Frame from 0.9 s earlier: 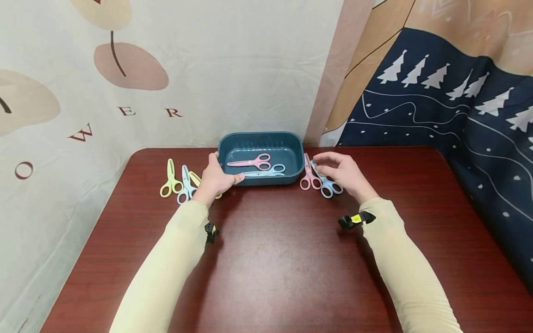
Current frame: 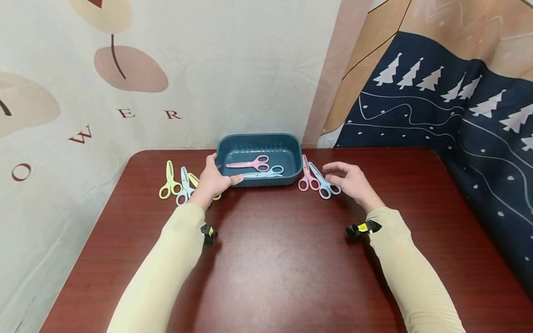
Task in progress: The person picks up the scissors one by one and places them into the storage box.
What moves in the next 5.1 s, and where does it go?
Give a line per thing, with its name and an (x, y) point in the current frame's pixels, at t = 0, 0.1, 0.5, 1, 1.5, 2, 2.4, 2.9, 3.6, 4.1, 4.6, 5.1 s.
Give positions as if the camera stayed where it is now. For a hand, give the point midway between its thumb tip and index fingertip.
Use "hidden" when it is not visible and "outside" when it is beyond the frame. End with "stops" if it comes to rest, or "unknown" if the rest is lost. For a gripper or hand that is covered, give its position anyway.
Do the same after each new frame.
light blue scissors: (322, 182) (322, 182) (322, 182) (322, 182) (324, 182) (323, 181) (323, 181) (325, 179) (329, 177) (331, 172) (329, 167) (327, 163)
right hand: (318, 173) (319, 174) (321, 176) (322, 179) (322, 184) (320, 187) (320, 190) (322, 189) (327, 183) (329, 178) (327, 173) (325, 169)

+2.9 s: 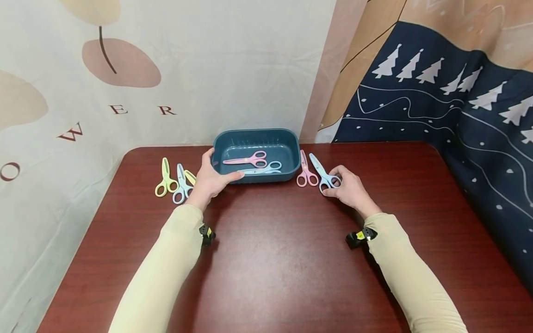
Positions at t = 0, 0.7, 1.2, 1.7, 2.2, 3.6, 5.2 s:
light blue scissors: (324, 175) (328, 172) (330, 167) (327, 163) (325, 159) (307, 150) (281, 138)
right hand: (320, 185) (326, 179) (328, 173) (326, 169) (323, 164) (306, 153) (284, 134)

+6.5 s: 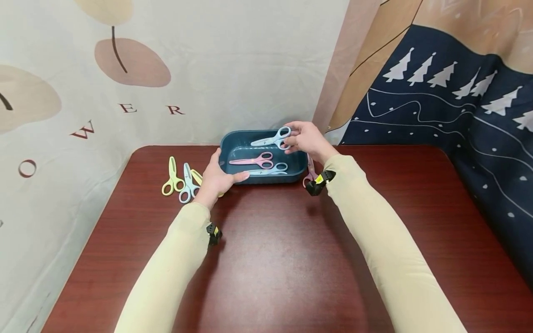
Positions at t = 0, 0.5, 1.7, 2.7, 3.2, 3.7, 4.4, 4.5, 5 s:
light blue scissors: (274, 140) (271, 141) (265, 150) (260, 158) stops
right hand: (275, 134) (272, 135) (270, 143) (269, 146) (269, 147) (270, 147) (277, 149) (279, 150) (294, 153)

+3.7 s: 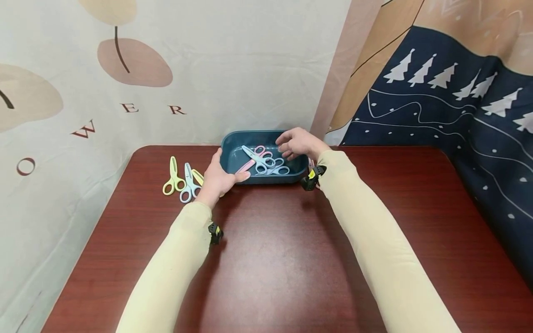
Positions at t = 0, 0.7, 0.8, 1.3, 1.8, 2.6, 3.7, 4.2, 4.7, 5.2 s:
right hand: (270, 147) (278, 149) (280, 150) (295, 153) (307, 159) (311, 171) (303, 178) (304, 181) (307, 180) (316, 173)

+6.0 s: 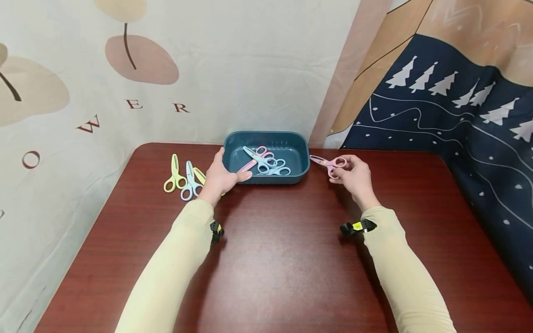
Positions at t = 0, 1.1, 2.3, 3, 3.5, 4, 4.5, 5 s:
pink scissors: (329, 165) (337, 156) (321, 155) (311, 154) (305, 153) (300, 149) (294, 146) (286, 142)
right hand: (328, 164) (338, 156) (325, 155) (314, 154) (309, 152) (304, 148) (298, 144) (288, 139)

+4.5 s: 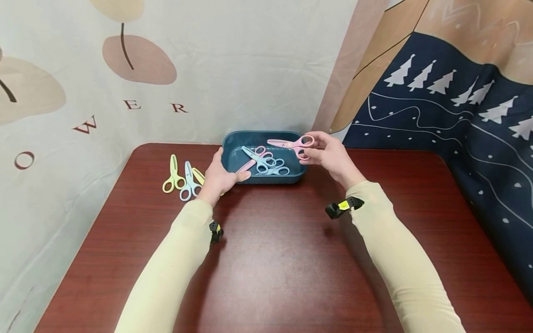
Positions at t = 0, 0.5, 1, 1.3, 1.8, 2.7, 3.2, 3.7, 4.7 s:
pink scissors: (292, 145) (284, 141) (278, 138) (274, 137) (269, 135) (263, 135) (259, 142) (257, 145) (256, 149)
right hand: (297, 143) (287, 139) (281, 134) (276, 133) (271, 130) (263, 131) (260, 136) (258, 139) (260, 142)

